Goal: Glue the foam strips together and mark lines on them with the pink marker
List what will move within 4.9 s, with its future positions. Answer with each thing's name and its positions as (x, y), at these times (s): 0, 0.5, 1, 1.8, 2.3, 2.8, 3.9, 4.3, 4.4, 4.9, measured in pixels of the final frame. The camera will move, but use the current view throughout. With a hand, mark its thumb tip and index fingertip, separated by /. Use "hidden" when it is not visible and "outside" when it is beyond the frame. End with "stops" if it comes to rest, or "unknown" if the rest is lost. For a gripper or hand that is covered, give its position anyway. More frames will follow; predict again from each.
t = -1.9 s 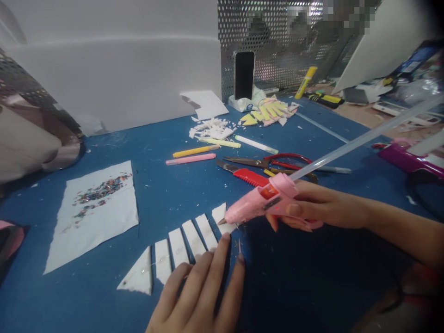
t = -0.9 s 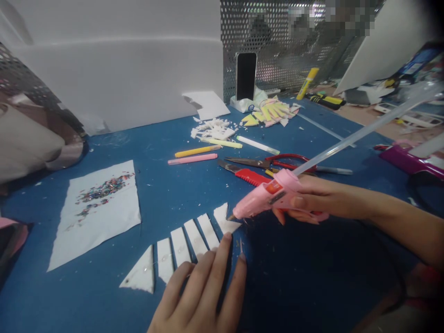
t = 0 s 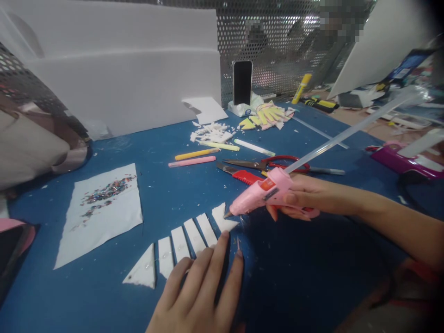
pink hot glue gun: (271, 192) (270, 193) (273, 192) (310, 150) (308, 159) stops
left hand: (245, 303)/(240, 257) (245, 302)/(240, 256) (244, 305)/(241, 256) (239, 315)/(246, 260) (244, 318)/(247, 260) (241, 312)/(243, 258) (244, 300)/(240, 258) stops
right hand: (279, 200)/(276, 220) (277, 200)/(276, 221) (280, 200)/(277, 220) (318, 159)/(314, 148) (317, 161)/(304, 152) (233, 212)/(229, 212) (231, 215)/(228, 213) stops

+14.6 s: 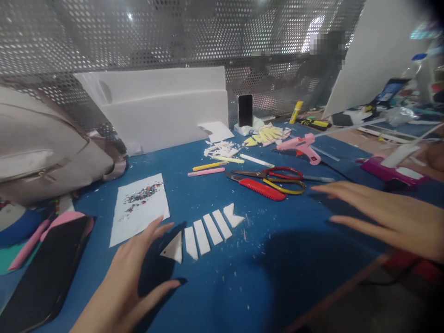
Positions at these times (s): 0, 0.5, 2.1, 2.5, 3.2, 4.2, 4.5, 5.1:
left hand: (173, 272)/(161, 221) (184, 253)/(168, 204) (184, 249)/(171, 203) (188, 256)/(172, 206) (176, 251)/(165, 208) (179, 246)/(169, 205) (181, 247)/(171, 204) (177, 246)/(171, 205)
right hand: (333, 220)/(314, 191) (238, 250)/(214, 201) (227, 242)/(208, 208) (231, 246)/(211, 207) (239, 227)/(217, 200) stops

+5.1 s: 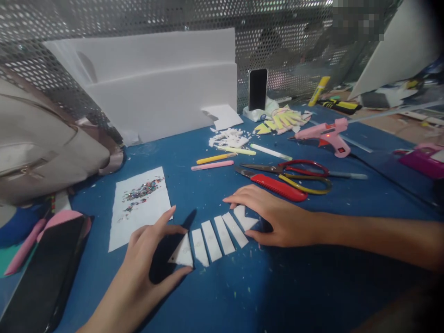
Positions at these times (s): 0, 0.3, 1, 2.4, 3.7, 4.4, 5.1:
right hand: (249, 234)/(226, 202) (249, 232)/(226, 200) (250, 234)/(226, 204) (250, 214)/(233, 196) (249, 213)/(233, 204) stops

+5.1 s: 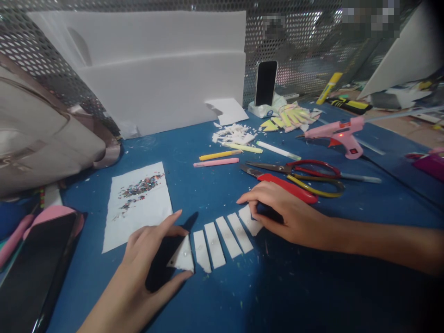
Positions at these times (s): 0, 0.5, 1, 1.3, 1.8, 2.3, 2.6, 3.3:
left hand: (181, 258)/(179, 214) (181, 261)/(179, 215) (180, 257)/(179, 214) (180, 258)/(179, 214) (198, 262)/(188, 208) (196, 256)/(188, 206) (196, 256)/(190, 209) (198, 258)/(192, 208)
right hand: (255, 215)/(240, 204) (255, 215)/(240, 205) (256, 221)/(240, 203) (255, 264)/(229, 212) (252, 262)/(226, 215) stops

